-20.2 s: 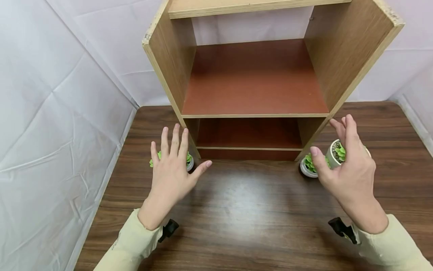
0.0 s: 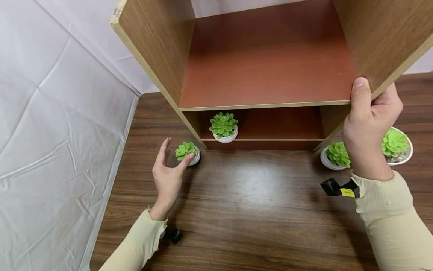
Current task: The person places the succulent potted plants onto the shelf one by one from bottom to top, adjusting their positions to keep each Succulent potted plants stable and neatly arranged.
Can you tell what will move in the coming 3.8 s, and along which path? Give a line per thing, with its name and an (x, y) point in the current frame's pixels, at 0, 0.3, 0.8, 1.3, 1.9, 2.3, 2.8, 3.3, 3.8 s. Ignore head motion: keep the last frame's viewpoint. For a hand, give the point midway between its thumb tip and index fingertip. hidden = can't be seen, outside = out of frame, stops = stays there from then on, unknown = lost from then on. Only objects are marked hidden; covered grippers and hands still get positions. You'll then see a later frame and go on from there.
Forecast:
left hand: (184, 145) (184, 146) (184, 148) (186, 149) (189, 150) (190, 151) (192, 152) stops

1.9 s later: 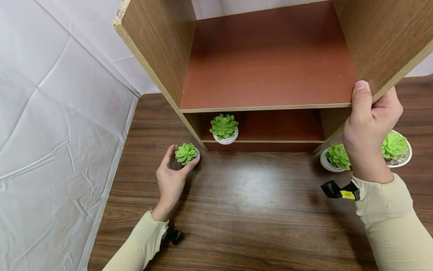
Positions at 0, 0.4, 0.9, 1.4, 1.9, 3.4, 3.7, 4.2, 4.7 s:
left hand: (189, 151) (190, 152) (192, 153) (192, 154) (194, 156) (194, 156) (194, 157) (197, 159) (199, 160)

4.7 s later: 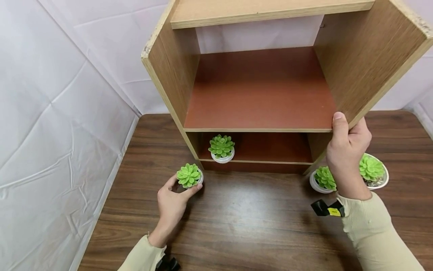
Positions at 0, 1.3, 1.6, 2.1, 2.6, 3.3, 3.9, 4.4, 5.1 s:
small green succulent in white pot: (190, 177) (202, 181) (203, 182) (206, 184) (209, 180) (215, 181) (219, 181) (225, 184) (234, 184)
left hand: (196, 175) (208, 179) (209, 181) (213, 183) (215, 180) (220, 180) (225, 181) (231, 182) (239, 183)

